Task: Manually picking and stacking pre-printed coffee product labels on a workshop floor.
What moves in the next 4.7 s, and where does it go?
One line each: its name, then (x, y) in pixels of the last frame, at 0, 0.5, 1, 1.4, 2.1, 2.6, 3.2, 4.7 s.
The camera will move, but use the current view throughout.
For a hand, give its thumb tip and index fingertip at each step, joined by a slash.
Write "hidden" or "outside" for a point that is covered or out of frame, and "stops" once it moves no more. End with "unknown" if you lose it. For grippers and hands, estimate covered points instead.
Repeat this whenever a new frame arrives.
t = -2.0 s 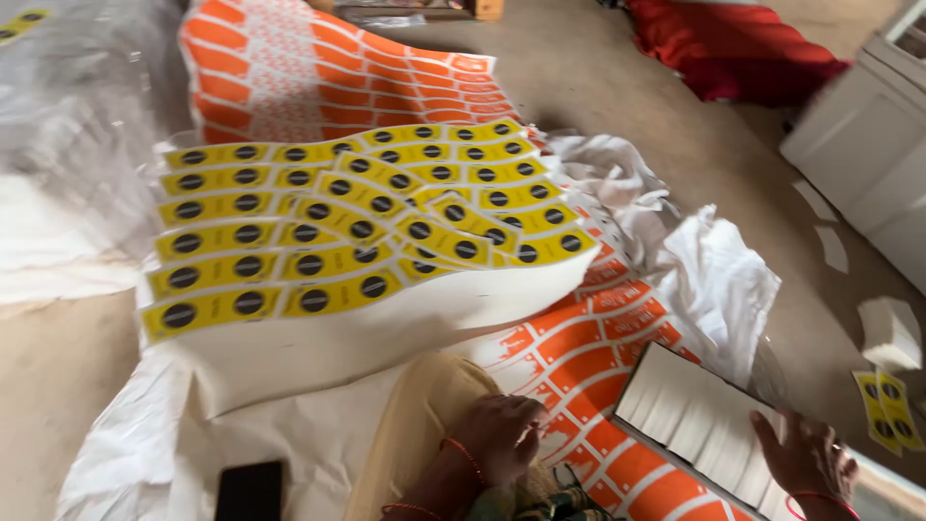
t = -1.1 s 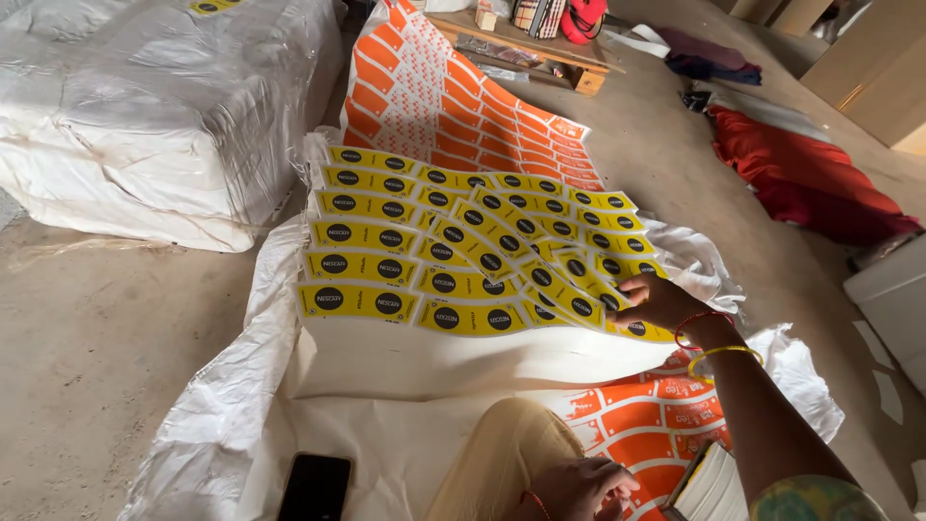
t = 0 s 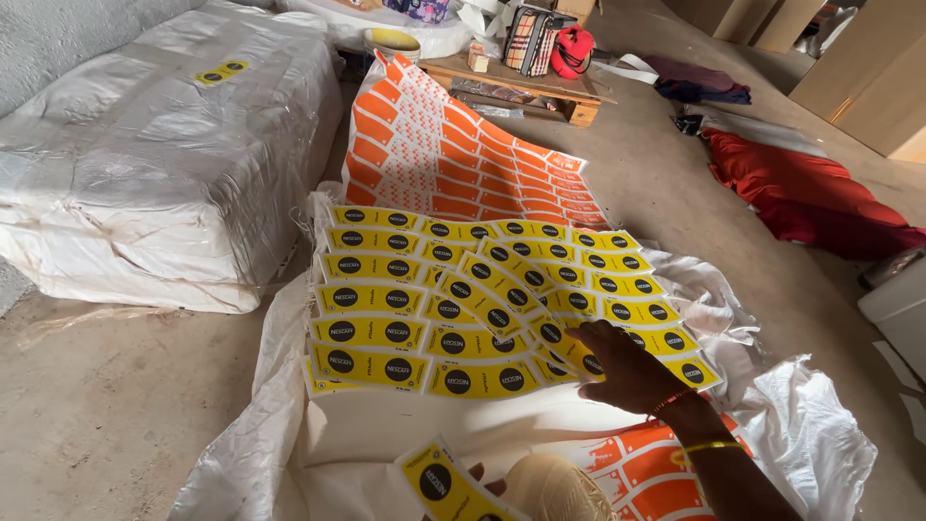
bunch of yellow Nescafe labels: (456, 492) (476, 464) (519, 416) (524, 441) (525, 434) (530, 429) (529, 440) outside
left hand: (486, 475)/(474, 434) (492, 458)/(496, 440) (495, 437)/(508, 425) (522, 456)/(515, 440) (520, 453)/(509, 435) (526, 454)/(515, 436) (536, 454)/(524, 439) outside
right hand: (579, 395)/(566, 330) (613, 387)/(596, 365) outside/(603, 518) outside outside outside outside/(578, 501) outside

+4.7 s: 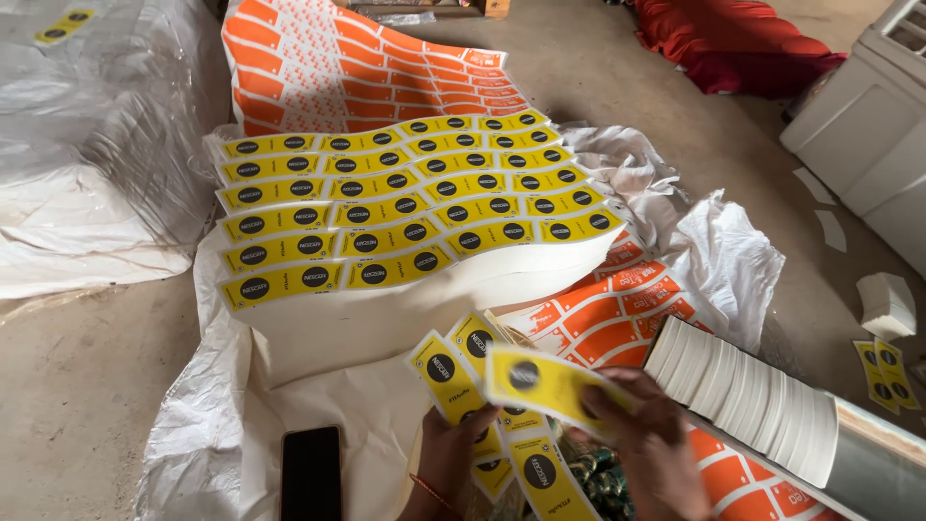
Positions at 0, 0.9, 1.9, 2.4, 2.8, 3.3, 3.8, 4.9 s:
bunch of yellow Nescafe labels: (499, 405) (538, 390) (622, 422) (628, 419) (635, 433) (622, 422) (596, 432) (561, 415)
left hand: (494, 405)/(485, 386) (524, 390)/(533, 382) (584, 380)/(597, 388) (596, 384)/(606, 395) (605, 384)/(646, 388) (590, 365)/(604, 361) (554, 364)/(574, 350) (550, 374)/(547, 338)
right hand: (589, 398)/(597, 376) (599, 371)/(572, 369) (683, 407)/(660, 402) (692, 411)/(661, 402) (654, 417)/(638, 413) (714, 412)/(689, 391) (648, 425)/(642, 397) (599, 432)/(633, 391)

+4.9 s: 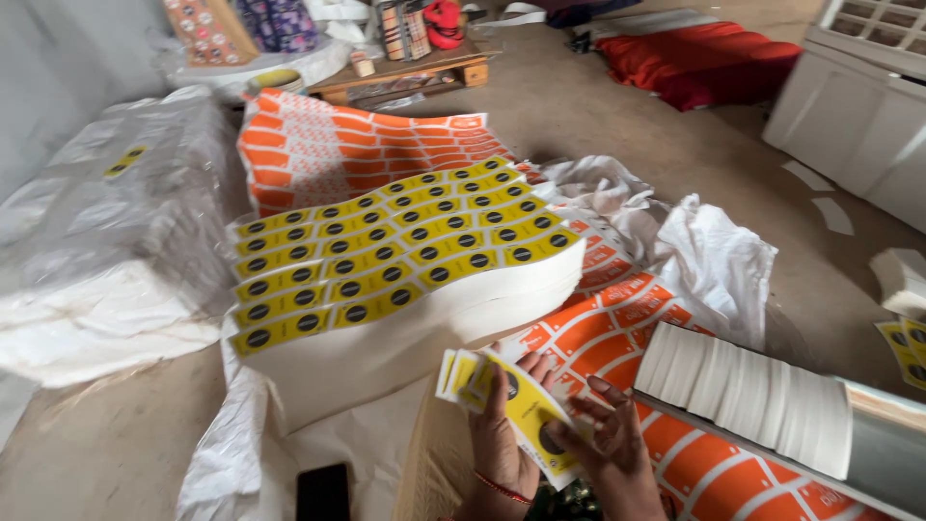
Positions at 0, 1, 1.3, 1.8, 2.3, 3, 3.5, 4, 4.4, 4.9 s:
bunch of yellow Nescafe labels: (518, 412) (469, 400) (475, 393) (473, 389) (473, 402) (473, 397) (489, 396) (472, 391) (472, 404) (482, 414)
left hand: (494, 372)/(501, 345) (407, 383)/(409, 381) (412, 382)/(422, 380) (429, 377)/(430, 379) (431, 377)/(432, 378) (443, 382)/(438, 380) (436, 379)/(439, 381) (444, 400)/(430, 375) (449, 404)/(436, 376) (437, 408)/(438, 389)
right hand: (556, 426)/(589, 388) (502, 412)/(506, 386) (503, 403)/(508, 380) (521, 385)/(520, 376) (602, 332)/(604, 318) (618, 378)/(615, 358) (489, 426)/(488, 418) (474, 436)/(472, 452) (506, 421)/(519, 367) (520, 425)/(516, 402)

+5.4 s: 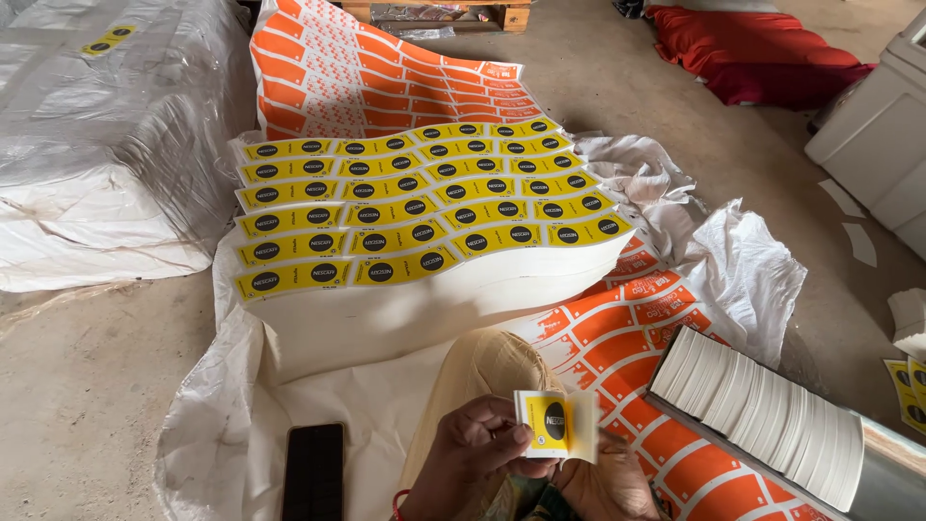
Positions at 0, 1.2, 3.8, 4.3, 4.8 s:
bunch of yellow Nescafe labels: (553, 424) (504, 414) hidden hidden hidden
left hand: (525, 429)/(537, 418) (451, 392)/(461, 383) unknown
right hand: (580, 421)/(556, 410) (529, 429)/(535, 390) (856, 418)/(842, 412) (856, 423)/(841, 416) (828, 421)/(819, 443)

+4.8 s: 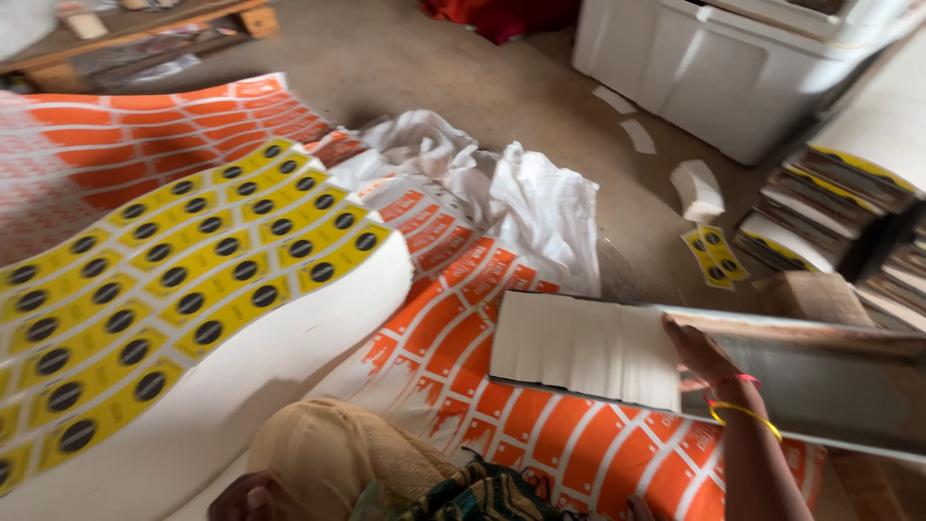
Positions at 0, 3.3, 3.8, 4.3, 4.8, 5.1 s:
left hand: (276, 494)/(285, 487) outside/(519, 506) (515, 497)/(506, 477) unknown

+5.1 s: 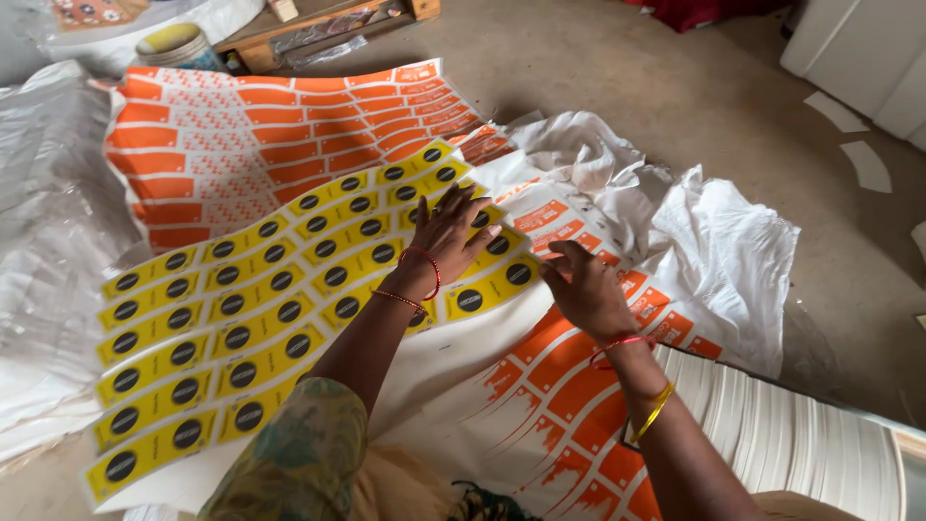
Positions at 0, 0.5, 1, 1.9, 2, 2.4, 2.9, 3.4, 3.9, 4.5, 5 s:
left hand: (493, 232)/(483, 204) (506, 224)/(493, 191) (536, 198)/(515, 226) (538, 201)/(513, 224) (536, 200)/(517, 219) (530, 198)/(535, 205) (533, 198)/(538, 195) (551, 204)/(544, 204) (548, 201)/(539, 212) (539, 196)/(530, 225) (540, 217)/(535, 216)
right hand: (546, 268)/(553, 248) (531, 253)/(536, 251) (510, 254)/(520, 262) (513, 254)/(525, 244) (515, 250)/(522, 245) (508, 266)/(523, 249) (499, 261)/(514, 268) (502, 266)/(516, 270) (518, 266)/(537, 256) (506, 254)/(525, 263) (466, 275)/(459, 263)

